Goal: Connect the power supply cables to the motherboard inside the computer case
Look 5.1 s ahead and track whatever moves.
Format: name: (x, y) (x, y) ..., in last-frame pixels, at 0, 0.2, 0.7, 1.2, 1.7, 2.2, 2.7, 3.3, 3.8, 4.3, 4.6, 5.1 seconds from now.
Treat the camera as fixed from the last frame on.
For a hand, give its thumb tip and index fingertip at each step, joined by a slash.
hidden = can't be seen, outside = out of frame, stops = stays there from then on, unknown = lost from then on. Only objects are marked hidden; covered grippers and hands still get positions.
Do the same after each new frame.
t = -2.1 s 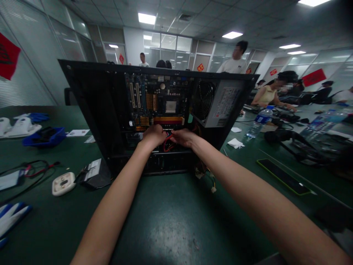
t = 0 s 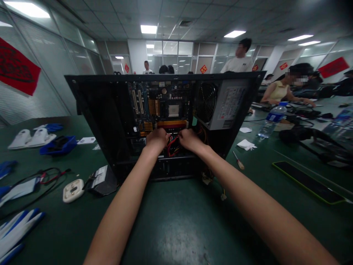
multicolored power cable bundle with black 24-pin connector: (174, 141) (174, 140) (174, 142) (173, 143) (173, 143) (171, 146) (171, 146) (172, 146) (173, 147) (177, 151) (174, 146) (175, 135)
left hand: (170, 135)/(166, 139) (170, 135)/(166, 139) (171, 135)/(166, 139) (172, 138)/(167, 142) (171, 138)/(167, 142) (169, 138)/(166, 142) (169, 139)/(166, 142) (169, 140)/(167, 143) (170, 142)/(167, 145) (173, 141)/(169, 146) (173, 136)/(171, 141) (166, 109)/(170, 121)
right hand: (180, 137)/(178, 139) (180, 137)/(179, 138) (180, 133)/(179, 136) (176, 133)/(175, 136) (175, 134)/(173, 138) (172, 138)/(171, 142) (172, 139)/(171, 143) (172, 139)/(171, 144) (174, 141)/(173, 145) unknown

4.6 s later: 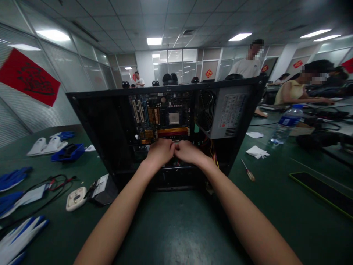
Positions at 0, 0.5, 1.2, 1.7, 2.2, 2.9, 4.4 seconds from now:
multicolored power cable bundle with black 24-pin connector: (175, 155) (173, 145) (176, 157) (189, 137) (184, 140) (177, 148) (174, 149)
left hand: (174, 144)/(172, 149) (163, 119)/(169, 130) (180, 120)/(182, 132) (186, 127)/(187, 130) (186, 134)/(189, 125) (175, 141)/(173, 151) (170, 146)/(169, 154)
right hand: (175, 151)/(176, 156) (187, 119)/(186, 138) (166, 142)/(177, 156) (187, 115)/(187, 134) (182, 119)/(183, 131) (180, 128)/(182, 138) (176, 140)/(179, 146)

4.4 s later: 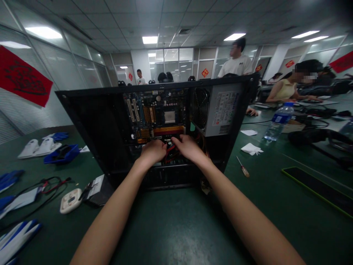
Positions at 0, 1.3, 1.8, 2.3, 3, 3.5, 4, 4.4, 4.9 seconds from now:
left hand: (167, 145)/(165, 153) (166, 145)/(165, 150) (166, 144)/(166, 149) (168, 141)/(164, 147) (169, 141)/(165, 148) (167, 141)/(164, 146) (165, 142)/(164, 147) (170, 146)/(167, 152) (173, 152)/(169, 160)
right hand: (172, 138)/(175, 145) (169, 142)/(166, 138) (170, 139)/(167, 136) (173, 138)/(167, 136) (177, 146)/(175, 144) (177, 144)/(177, 145) (170, 154)/(172, 160) (170, 158)/(169, 161) (171, 160)/(171, 163)

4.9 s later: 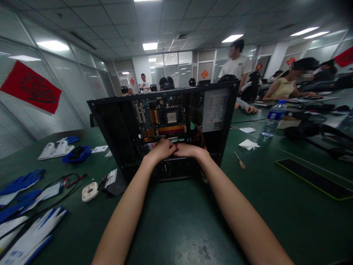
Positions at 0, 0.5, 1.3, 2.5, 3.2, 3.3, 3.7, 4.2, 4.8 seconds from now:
multicolored power cable bundle with black 24-pin connector: (176, 149) (177, 154) (170, 143) (190, 141) (184, 140) (185, 141) (189, 141) (192, 136) (192, 132)
left hand: (175, 147)/(173, 155) (174, 149)/(172, 156) (163, 127)/(166, 136) (180, 128)/(182, 124) (175, 129)/(178, 118) (176, 130)/(179, 118) (181, 131)/(182, 116) (182, 126)/(180, 118) (183, 121)/(183, 117)
right hand: (175, 155)/(174, 158) (178, 156)/(179, 159) (175, 127)/(176, 134) (189, 116)/(190, 133) (180, 129)/(185, 142) (180, 127)/(187, 143) (182, 121)/(188, 140) (185, 117)/(183, 123) (190, 117)/(187, 119)

